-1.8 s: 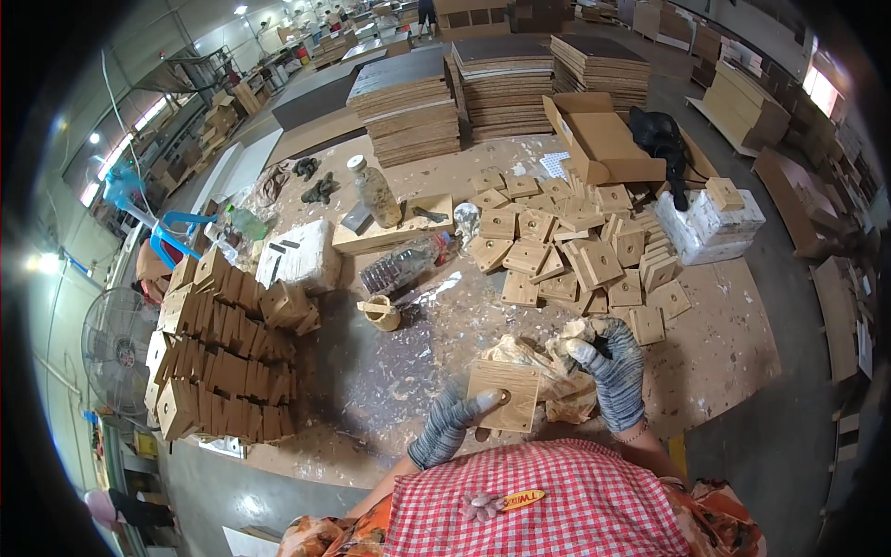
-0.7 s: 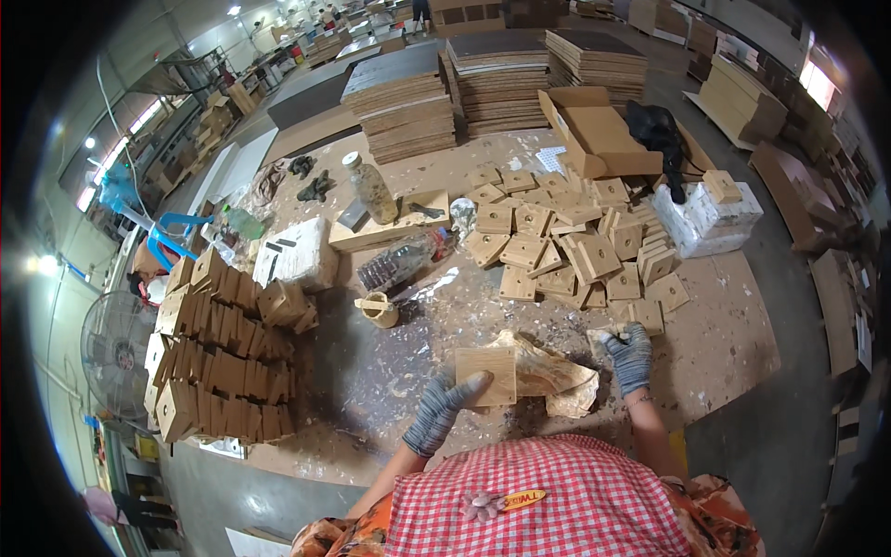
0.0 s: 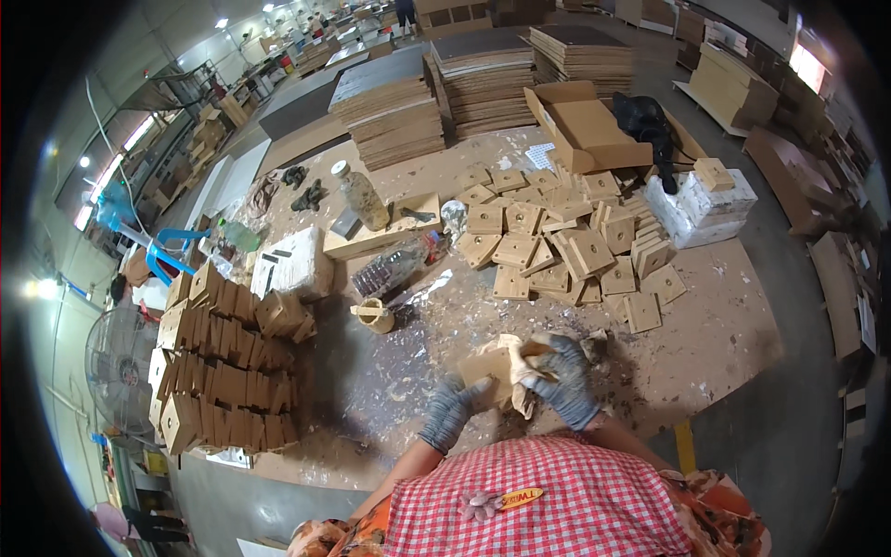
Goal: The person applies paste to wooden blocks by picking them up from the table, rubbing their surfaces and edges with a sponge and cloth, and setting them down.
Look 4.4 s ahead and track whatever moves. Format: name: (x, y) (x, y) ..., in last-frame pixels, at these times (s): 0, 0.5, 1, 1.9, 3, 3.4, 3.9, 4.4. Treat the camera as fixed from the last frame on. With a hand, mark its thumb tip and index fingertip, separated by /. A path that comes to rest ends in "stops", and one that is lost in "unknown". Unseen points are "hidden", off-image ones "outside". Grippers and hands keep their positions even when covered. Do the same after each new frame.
square wooden block with hole: (490, 376) (474, 367) (489, 394) (403, 414) (381, 436) (337, 404) (284, 302) (282, 307)
crumpled cream cloth: (522, 370) (536, 378) (518, 380) (523, 393) (540, 395) stops
left hand: (485, 380)/(486, 368) (470, 373)/(472, 357) (494, 397)/(496, 387) (426, 402)/(451, 395) (381, 439)/(386, 421) (339, 404)/(345, 399) (285, 305)/(287, 304) (266, 305)/(268, 305)
right hand: (526, 378)/(531, 360) (537, 374)/(543, 361) (520, 378)/(521, 373) (532, 415)/(527, 399) (546, 395)/(544, 385) (554, 395)/(552, 384) (583, 411)/(580, 400) (582, 402)/(583, 392)

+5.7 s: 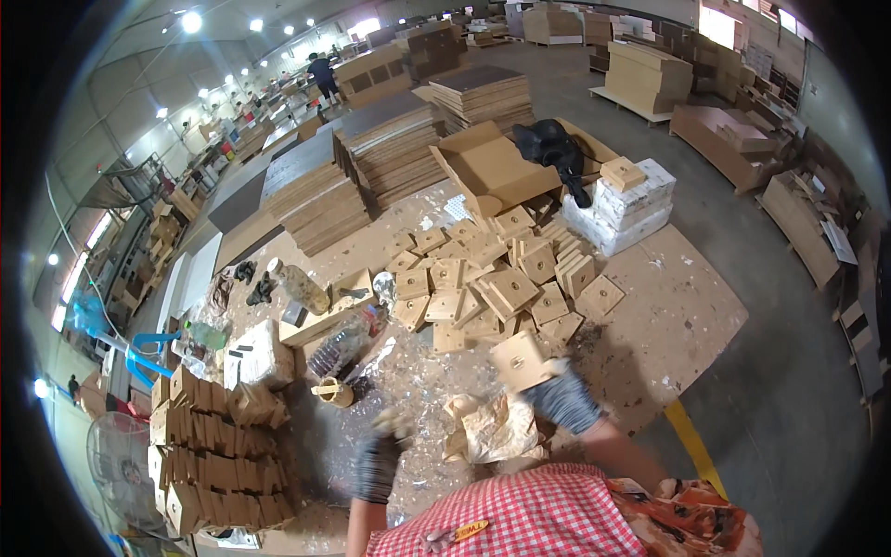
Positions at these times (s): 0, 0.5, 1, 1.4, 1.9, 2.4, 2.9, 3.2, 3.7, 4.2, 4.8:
square wooden block with hole: (522, 361) (411, 436) (422, 440) (425, 426) (427, 426) (431, 428) (428, 435) (427, 435) (430, 439) (428, 433) (405, 436)
small paste-stained sponge: hidden (541, 370) (552, 371) (516, 388) (465, 407) (454, 410) (463, 399) (423, 425) (440, 410) (429, 421) (481, 384)
left hand: (381, 427)/(389, 417) (410, 433)/(418, 423) (426, 442)/(433, 427) (445, 434)/(446, 423) (457, 434)/(454, 428) (460, 439)/(452, 431) (454, 439)/(447, 424) (455, 439)/(459, 432) (450, 440)/(454, 432) (452, 443)/(457, 433) (425, 432)/(437, 420)
right hand: (545, 362)/(519, 360) (536, 372)/(532, 358) (548, 374)/(546, 369) (516, 404)/(507, 373) (485, 408)/(476, 393) (463, 434)/(461, 396) (491, 388)/(464, 400) (446, 439)/(432, 410) (467, 421)/(456, 395) (445, 436)/(432, 408) (494, 395)/(486, 371)

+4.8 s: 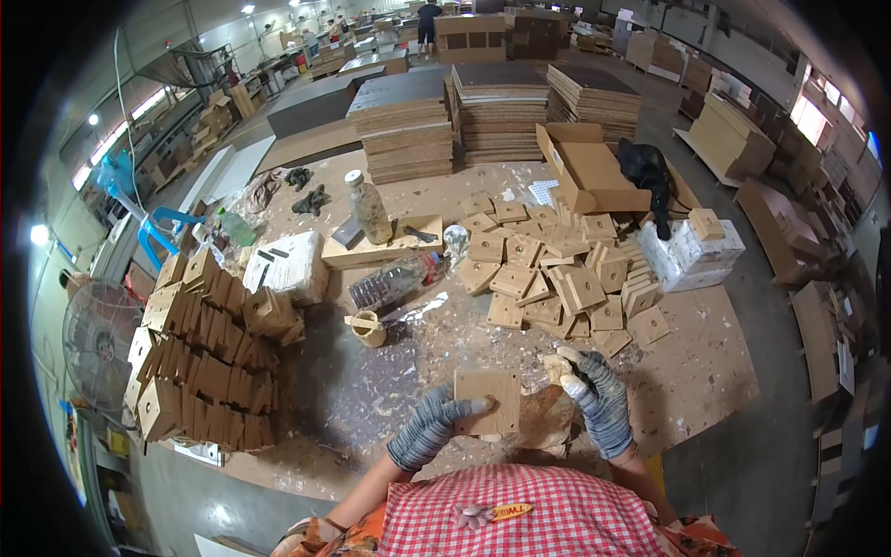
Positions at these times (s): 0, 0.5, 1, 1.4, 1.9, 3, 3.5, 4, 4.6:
square wooden block with hole: (487, 401) (475, 392) (480, 392) (486, 378) (489, 387) (492, 405) (483, 365) (485, 369) (474, 361)
small paste-stained sponge: (558, 368) (517, 401) (521, 392) (503, 421) (538, 373) (535, 376) (495, 414) (536, 374) (535, 385)
left hand: (490, 401)/(493, 391) (475, 384)/(481, 379) (475, 398)/(482, 391) (485, 386)/(491, 381) (485, 392)/(490, 382) (477, 399)/(484, 394) (473, 374)/(474, 377) (474, 378)/(480, 377) (470, 378)/(473, 375)
right hand: (564, 382)/(562, 357) (527, 420)/(516, 393) (525, 416)/(519, 393) (509, 442)/(498, 413) (535, 399)/(540, 370) (533, 397)/(530, 374) (494, 442)/(489, 408) (537, 393)/(542, 377) (531, 405)/(538, 372)

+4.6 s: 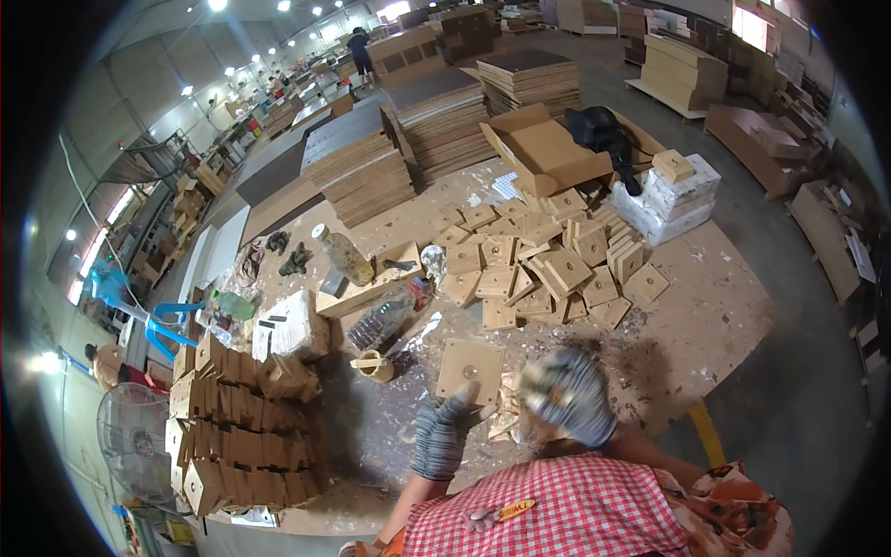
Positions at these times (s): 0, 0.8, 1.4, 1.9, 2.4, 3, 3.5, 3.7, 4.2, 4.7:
square wooden block with hole: (469, 373) (476, 384) (486, 393) (497, 400) (489, 393) (493, 400) (506, 412) (505, 420) (491, 400) (501, 405)
small paste-stained sponge: (528, 383) (588, 373) stops
left hand: (469, 391)/(474, 386) (475, 399)/(475, 387) (485, 406)/(483, 393) (494, 411)/(492, 396) (487, 406)/(486, 393) (492, 410)/(487, 401) (503, 427)/(497, 416) (499, 429)/(496, 417) (465, 406)/(485, 400) (448, 395)/(493, 394)
right hand: (535, 401)/(532, 368) (543, 418)/(541, 404) (530, 403)/(529, 391) (529, 399)/(522, 385) (522, 409)/(510, 399) (528, 404)/(521, 390) (526, 405)/(514, 392) (527, 406)/(517, 396) (545, 398)/(546, 383) (535, 397)/(529, 395)

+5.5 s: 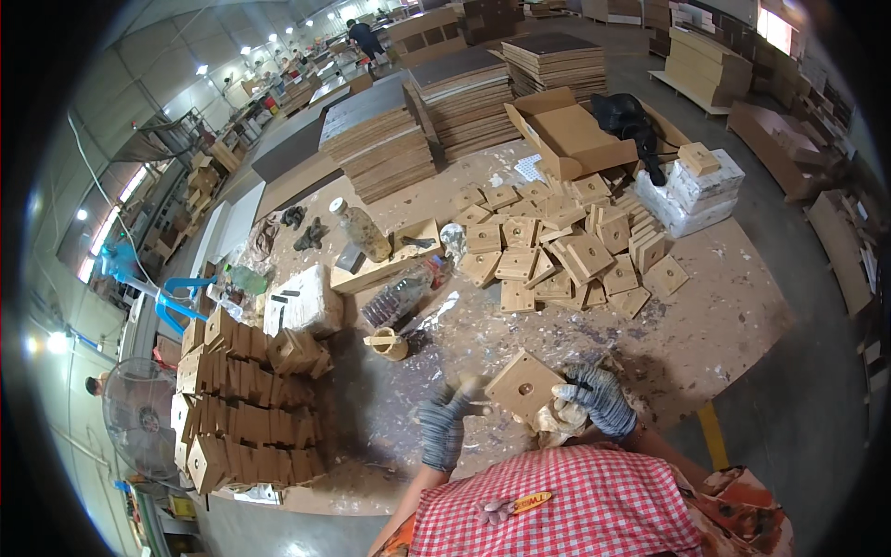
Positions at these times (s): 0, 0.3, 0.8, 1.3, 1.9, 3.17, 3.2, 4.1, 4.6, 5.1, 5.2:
square wooden block with hole: (526, 387) (523, 388) (516, 397) (517, 397) (523, 399) (514, 397) (513, 398) (508, 391) (491, 380) (497, 371) (495, 373)
small paste-stained sponge: (608, 361) (608, 361) (611, 365) (595, 349) (528, 378) (517, 385) (516, 386) (537, 364) (542, 384) (515, 412) (528, 399)
left hand: (472, 385)/(478, 379) (486, 383)/(514, 386) (514, 408)/(514, 398) (510, 404)/(507, 388) (520, 406)/(512, 401) (520, 404)/(505, 405) (519, 403)/(506, 402) (500, 394)/(496, 384) (489, 386)/(487, 377) (492, 376)/(489, 366) (493, 378)/(491, 366)
right hand: (559, 391)/(562, 396) (559, 396)/(558, 381) (608, 376)/(615, 352) (616, 337)/(592, 345) (537, 403)/(531, 366) (528, 405)/(515, 377) (528, 405)/(516, 376) (551, 386)/(549, 362) (551, 408)/(544, 384) (534, 430)/(514, 406) (542, 420)/(528, 391)

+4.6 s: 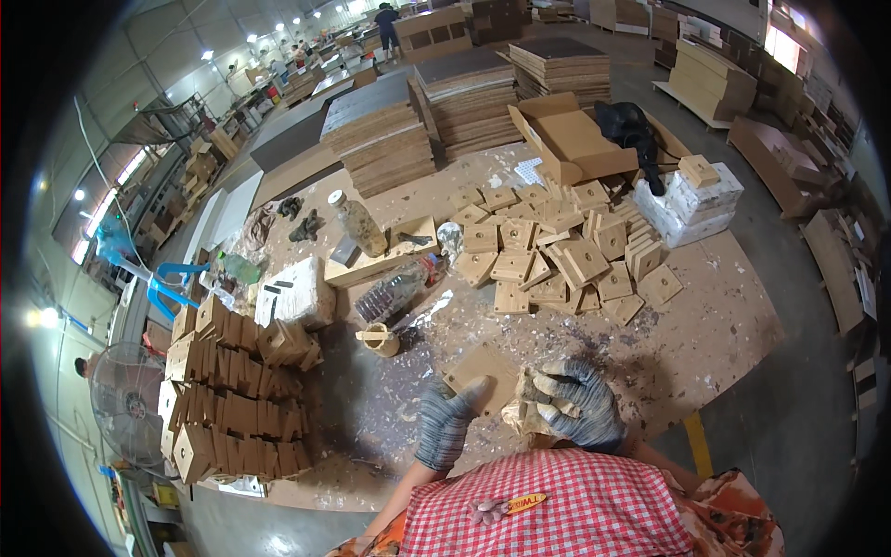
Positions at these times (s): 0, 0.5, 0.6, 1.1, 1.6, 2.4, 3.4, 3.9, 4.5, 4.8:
square wooden block with hole: (483, 380) (490, 371) (488, 373) (495, 377) (488, 374) (490, 369) (511, 380) (511, 384) (506, 401) (514, 404)
small paste-stained sponge: (535, 386) (506, 413) (520, 400) (560, 359) (538, 370) (536, 378) (554, 359) (549, 362) (507, 396) (521, 379)
left hand: (481, 386)/(480, 376) (485, 376)/(482, 366) (486, 378)/(484, 366) (485, 382)/(492, 375) (485, 384)/(490, 374) (486, 374)/(489, 377) (498, 393)/(492, 358) (501, 403)/(491, 376) (508, 408)/(491, 398) (509, 411)/(497, 400)
right hand: (542, 410)/(536, 386) (525, 431)/(506, 407) (533, 422)/(520, 393) (564, 384)/(568, 359) (546, 401)/(543, 369) (543, 398)/(536, 374) (580, 366)/(561, 362) (577, 365)/(553, 360) (528, 414)/(508, 391) (537, 398)/(522, 372)

